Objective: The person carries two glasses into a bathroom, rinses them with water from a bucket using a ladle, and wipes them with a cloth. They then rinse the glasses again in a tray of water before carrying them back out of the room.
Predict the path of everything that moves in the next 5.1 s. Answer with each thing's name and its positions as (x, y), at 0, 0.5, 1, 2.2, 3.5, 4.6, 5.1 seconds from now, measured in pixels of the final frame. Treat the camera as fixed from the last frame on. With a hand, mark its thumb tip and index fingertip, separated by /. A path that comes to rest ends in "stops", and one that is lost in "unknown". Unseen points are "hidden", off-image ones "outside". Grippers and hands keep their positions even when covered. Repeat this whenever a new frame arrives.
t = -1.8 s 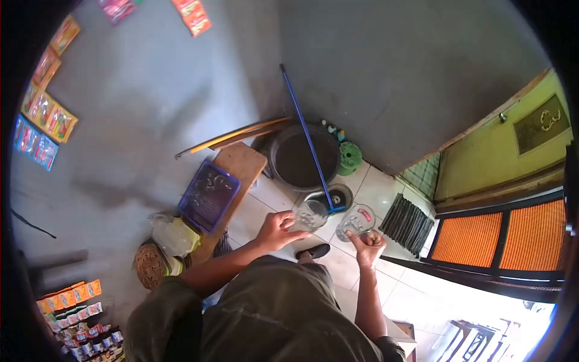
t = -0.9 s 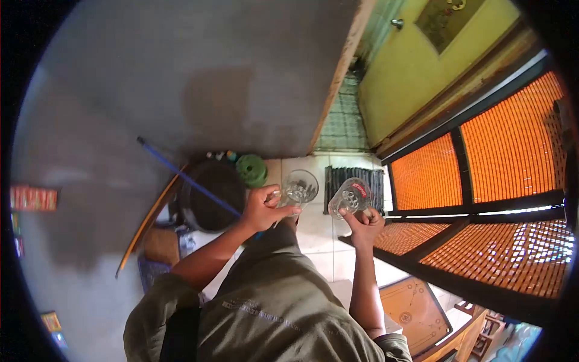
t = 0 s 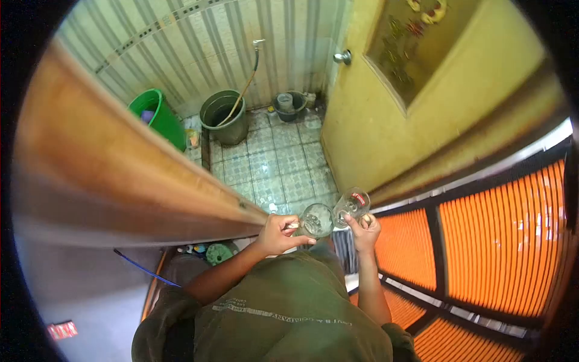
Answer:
plain clear glass mug: (316, 221) (305, 106) (242, 92) (151, 105) (121, 142) (184, 107) (211, 118)
clear glass mug with red logo: (351, 206) (318, 83) (235, 73) (141, 104) (113, 146) (179, 105) (208, 118)
left hand: (311, 241)/(285, 234) (314, 121)/(291, 131) (256, 97)/(244, 114) (154, 96)/(143, 112) (115, 164)/(116, 166) (161, 130)/(162, 134) (198, 145)/(194, 149)
right hand: (346, 216)/(366, 228) (325, 87)/(338, 95) (251, 74)/(247, 86) (146, 97)/(151, 103) (113, 150)/(117, 143) (183, 98)/(186, 99) (215, 108)/(214, 111)

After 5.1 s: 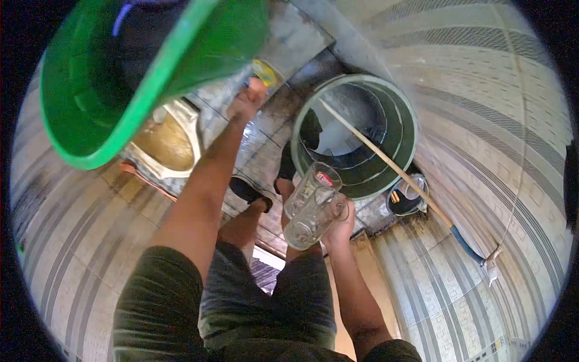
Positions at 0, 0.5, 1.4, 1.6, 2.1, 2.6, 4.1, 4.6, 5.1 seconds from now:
plain clear glass mug: (314, 220) (310, 225) (181, 244) (156, 250) (148, 242) (154, 252) (137, 246) (148, 219) (161, 254)
clear glass mug with red logo: (314, 188) (312, 194) (166, 213) (137, 222) (130, 220) (126, 221) (113, 216) (131, 211) (140, 241)
orange sponge: (257, 87) (257, 88) (138, 273) (125, 263) (115, 270) (104, 256) (105, 266) (124, 284) (116, 265)
left hand: (258, 95)/(246, 90) (254, 95)/(245, 95) (136, 277)/(129, 272) (123, 269)/(116, 267) (109, 275)/(107, 270) (101, 271)/(102, 259) (98, 274)/(102, 268) (117, 289)/(115, 282) (96, 229)/(115, 219)
right hand: (349, 197)/(338, 206) (340, 207)/(333, 216) (182, 214)/(179, 222) (145, 223)/(148, 234) (131, 213)/(132, 219) (127, 217)/(133, 215) (123, 230)/(118, 219) (150, 210)/(133, 211) (141, 222)/(136, 221)

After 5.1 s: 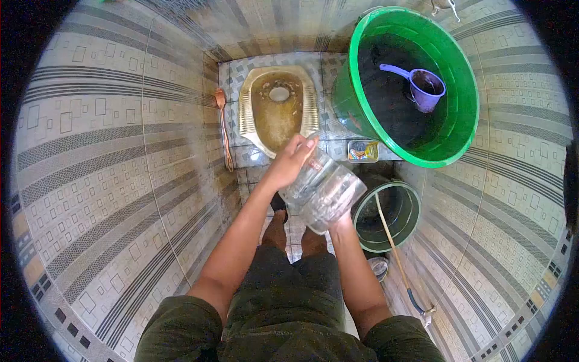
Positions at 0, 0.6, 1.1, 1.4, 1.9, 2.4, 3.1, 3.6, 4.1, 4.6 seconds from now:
plain clear glass mug: (333, 199) (334, 179) (314, 189) (303, 174) (342, 200) (344, 179) (338, 199) (360, 216) (377, 233) (398, 231)
clear glass mug with red logo: (307, 177) (321, 156) (323, 156) (327, 166) (314, 182) (335, 166) (333, 178) (353, 197) (372, 215) (396, 208)
orange sponge: (329, 181) (323, 162) (317, 164) (313, 165) (320, 171) (327, 178) (330, 166) (322, 176) (363, 152) (363, 152)
left hand: (310, 141)/(309, 149) (324, 168)/(315, 162) (333, 180)/(329, 173) (321, 167)/(320, 161) (307, 149)/(314, 152) (335, 190)/(330, 179) (344, 171)/(341, 159) (337, 182)/(334, 176) (384, 187)/(379, 188) (403, 209)/(393, 198)
right hand: (352, 177)/(329, 168) (355, 164)/(340, 158) (337, 162)/(327, 168) (346, 163)/(335, 172) (355, 172)/(336, 171) (354, 180)/(337, 168) (366, 187)/(347, 178) (384, 206)/(368, 197) (401, 220)/(386, 215) (419, 212)/(411, 210)

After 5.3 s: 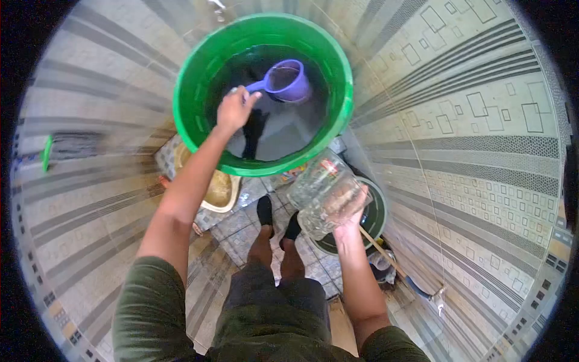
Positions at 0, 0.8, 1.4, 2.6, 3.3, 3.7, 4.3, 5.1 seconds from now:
plain clear glass mug: (331, 209) (325, 212) (320, 215) (177, 191) (169, 189) (160, 192) (164, 188) (158, 193)
clear glass mug with red logo: (316, 179) (312, 180) (302, 188) (175, 174) (165, 167) (155, 175) stops
purple plastic ladle: (287, 81) (282, 87) (259, 92) (147, 181) (142, 184) (137, 184) (141, 179) (132, 189)
left hand: (259, 95)/(245, 99) (265, 108)/(260, 97) (254, 104)/(253, 115) (140, 214)/(137, 215) (136, 210)/(135, 213) (134, 209)/(131, 212) (136, 210)/(134, 212) (132, 219)/(130, 221)
right hand: (361, 180)/(345, 182) (354, 188)/(346, 205) (353, 193)/(331, 187) (182, 166)/(182, 179) (160, 181)/(172, 179) (156, 190)/(166, 184) (155, 179)/(164, 174) (156, 178)/(163, 183)

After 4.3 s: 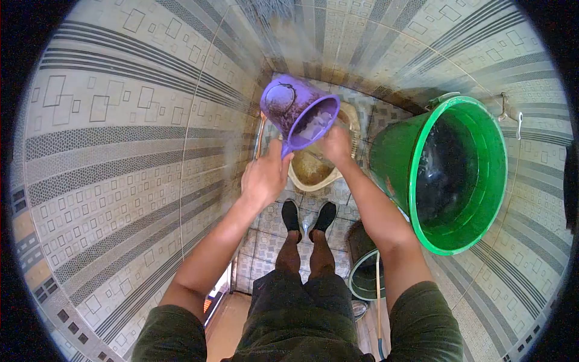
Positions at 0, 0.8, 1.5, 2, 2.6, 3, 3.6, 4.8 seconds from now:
plain clear glass mug: (314, 148) (306, 148) hidden hidden hidden hidden (362, 177) (311, 145)
clear glass mug with red logo: (321, 128) (317, 125) hidden hidden hidden hidden (387, 169) (324, 125)
purple plastic ladle: (299, 112) (279, 111) (301, 115) (416, 101) (412, 170) (424, 172) (387, 103) (295, 105)
left hand: (288, 157)/(276, 151) (269, 159)/(259, 156) (274, 160)/(270, 148) (411, 151)/(405, 134) (412, 188)/(408, 180) (446, 204)/(437, 195) (414, 155)/(401, 152) (283, 156)/(275, 153)
right hand: (315, 131)/(324, 133) (323, 134)/(325, 147) (308, 126)/(314, 114) (336, 155)/(340, 151) (388, 208)/(391, 194) (375, 204)/(379, 190) (360, 181)/(361, 185) (308, 136)/(320, 139)

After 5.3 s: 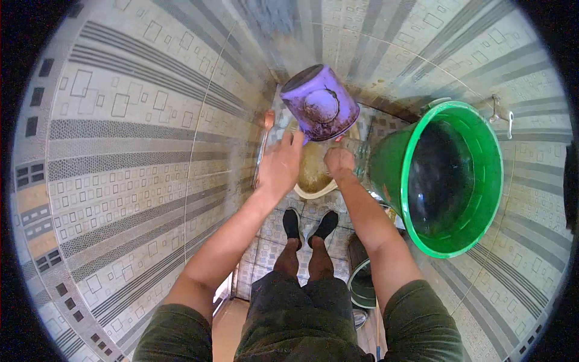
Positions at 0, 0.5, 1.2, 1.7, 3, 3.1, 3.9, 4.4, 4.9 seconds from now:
plain clear glass mug: (337, 158) (355, 189) (329, 256) (208, 278) outside outside outside outside (118, 350)
clear glass mug with red logo: (342, 143) (348, 159) (367, 223) (316, 273) outside outside outside (131, 356) (113, 332)
purple plastic ladle: (319, 103) (444, 153) (450, 187) (450, 187) (450, 187) (450, 187) hidden hidden hidden
left hand: (292, 152)/(294, 142) (463, 199)/(467, 174) (352, 290)/(327, 251) (191, 271)/(212, 260) outside outside outside outside (120, 352)/(114, 346)
right hand: (331, 154)/(333, 156) (358, 190)/(359, 191) (380, 243)/(360, 255) (312, 282)/(341, 282) outside outside outside (132, 359)/(134, 358) (112, 334)/(117, 337)

